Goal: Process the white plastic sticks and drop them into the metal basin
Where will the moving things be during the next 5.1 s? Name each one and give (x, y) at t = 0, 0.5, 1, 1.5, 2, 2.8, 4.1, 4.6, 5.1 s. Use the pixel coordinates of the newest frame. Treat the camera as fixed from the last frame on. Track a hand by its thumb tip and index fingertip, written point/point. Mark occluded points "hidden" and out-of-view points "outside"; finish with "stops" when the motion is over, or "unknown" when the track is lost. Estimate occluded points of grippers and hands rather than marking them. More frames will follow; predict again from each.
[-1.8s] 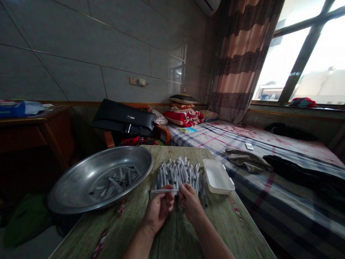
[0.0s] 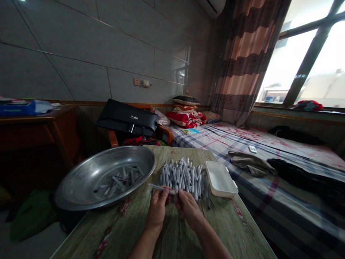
white plastic stick: (162, 189) (159, 190) (145, 191) (147, 191) (170, 196) (176, 209) hidden hidden hidden
left hand: (168, 187)/(170, 190) (163, 187)/(166, 190) (152, 190)/(154, 188) (153, 188)/(155, 187) (177, 194)/(175, 191) (177, 198)/(179, 195) (127, 179)/(127, 179) (131, 168)/(135, 162) (164, 186)/(167, 182)
right hand: (179, 189)/(177, 200) (177, 194)/(177, 199) (189, 188)/(189, 188) (177, 208)/(172, 210) (171, 203)/(170, 203) (178, 194)/(173, 196) (195, 184)/(190, 184) stops

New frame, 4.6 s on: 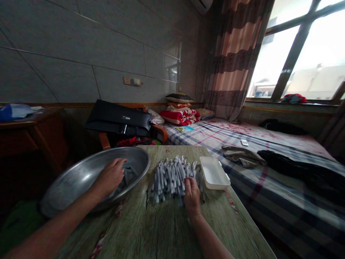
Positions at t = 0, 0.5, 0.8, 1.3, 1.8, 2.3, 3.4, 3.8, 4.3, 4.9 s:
white plastic stick: hidden hidden hidden (158, 182) (164, 181) (170, 198) hidden hidden hidden hidden
left hand: (124, 170)/(128, 163) (160, 184)/(162, 180) (159, 180)/(157, 179) (158, 188)/(156, 189) (175, 186)/(173, 187) (170, 184)/(175, 187) (169, 185)/(174, 188) (165, 184)/(170, 192) stops
right hand: (188, 180)/(184, 181) (187, 180)/(183, 182) (187, 180)/(184, 182) (186, 181)/(183, 183) (178, 184)/(174, 185) (169, 197)/(166, 196) (169, 190)/(169, 197) (166, 194)/(168, 201) (167, 191)/(169, 202) (164, 195)/(167, 202)

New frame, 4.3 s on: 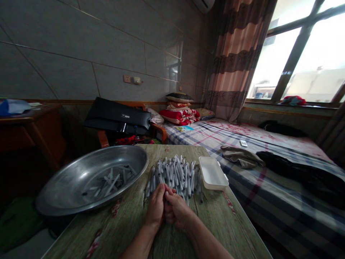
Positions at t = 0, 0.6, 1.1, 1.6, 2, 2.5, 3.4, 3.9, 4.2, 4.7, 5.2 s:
white plastic stick: hidden hidden hidden hidden hidden hidden (155, 187) (160, 204) (164, 184) (156, 185) (156, 185)
left hand: (164, 183)/(168, 191) (162, 181)/(167, 193) (166, 184)/(169, 188) (163, 182)/(169, 190) (163, 183)/(169, 191) (164, 182)/(168, 192) (154, 178)/(158, 186) (169, 190)/(168, 191) (170, 190)/(170, 184) (164, 183)/(165, 185) (163, 184)/(164, 185)
right hand: (165, 190)/(167, 202) (161, 194)/(164, 201) (165, 190)/(160, 191) (165, 192)/(162, 199) (162, 192)/(156, 194) (161, 192)/(157, 197) (169, 190)/(166, 196) (175, 182)/(175, 186) (178, 181)/(180, 187) (173, 183)/(172, 197) (172, 185)/(170, 197)

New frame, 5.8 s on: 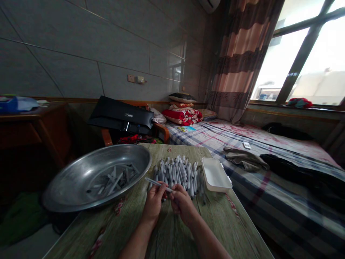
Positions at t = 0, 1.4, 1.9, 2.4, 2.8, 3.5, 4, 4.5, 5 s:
white plastic stick: (159, 185) (158, 183) (137, 186) (164, 188) (171, 204) (172, 200) (118, 174) hidden hidden
left hand: (166, 183)/(167, 186) (164, 182)/(164, 190) (142, 182)/(143, 179) (171, 190)/(172, 185) (172, 191)/(175, 189) (172, 193)/(173, 190) (122, 166)/(121, 163) unknown
right hand: (174, 188)/(173, 194) (172, 187)/(168, 195) (180, 198)/(180, 197) (169, 194)/(170, 192) (179, 192)/(177, 189) (184, 189)/(181, 181) (186, 186)/(183, 182) (184, 187)/(181, 183) (181, 189)/(178, 187)

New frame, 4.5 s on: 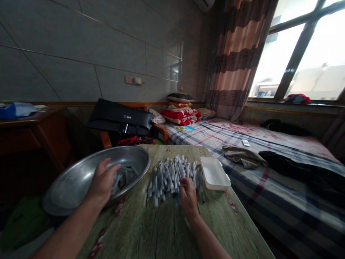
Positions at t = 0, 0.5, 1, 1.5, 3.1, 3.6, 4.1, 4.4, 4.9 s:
white plastic stick: hidden hidden (162, 183) (172, 195) hidden hidden hidden hidden (164, 180)
right hand: (182, 186)/(179, 183) (180, 188)/(177, 187) (174, 187)/(172, 190) (173, 193)/(171, 188) unknown

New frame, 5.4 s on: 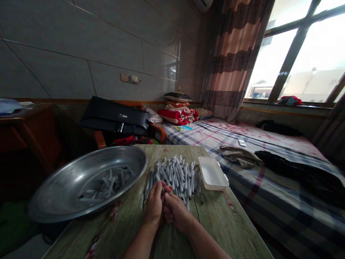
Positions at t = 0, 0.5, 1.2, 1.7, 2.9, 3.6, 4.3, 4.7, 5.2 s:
white plastic stick: (160, 183) (162, 196) (161, 185) (157, 184) (157, 185) (158, 184) (143, 185) (152, 183) (168, 218)
left hand: (161, 181)/(163, 185) (163, 183)/(163, 187) (171, 189)/(171, 186) (166, 185)/(167, 188) unknown
right hand: (165, 192)/(162, 198) (175, 192)/(174, 188) (175, 184)/(176, 189) (172, 187)/(173, 195) (171, 187)/(170, 198) (173, 185)/(169, 196) (183, 181)/(185, 188) (172, 188)/(170, 194) (189, 178)/(185, 183)

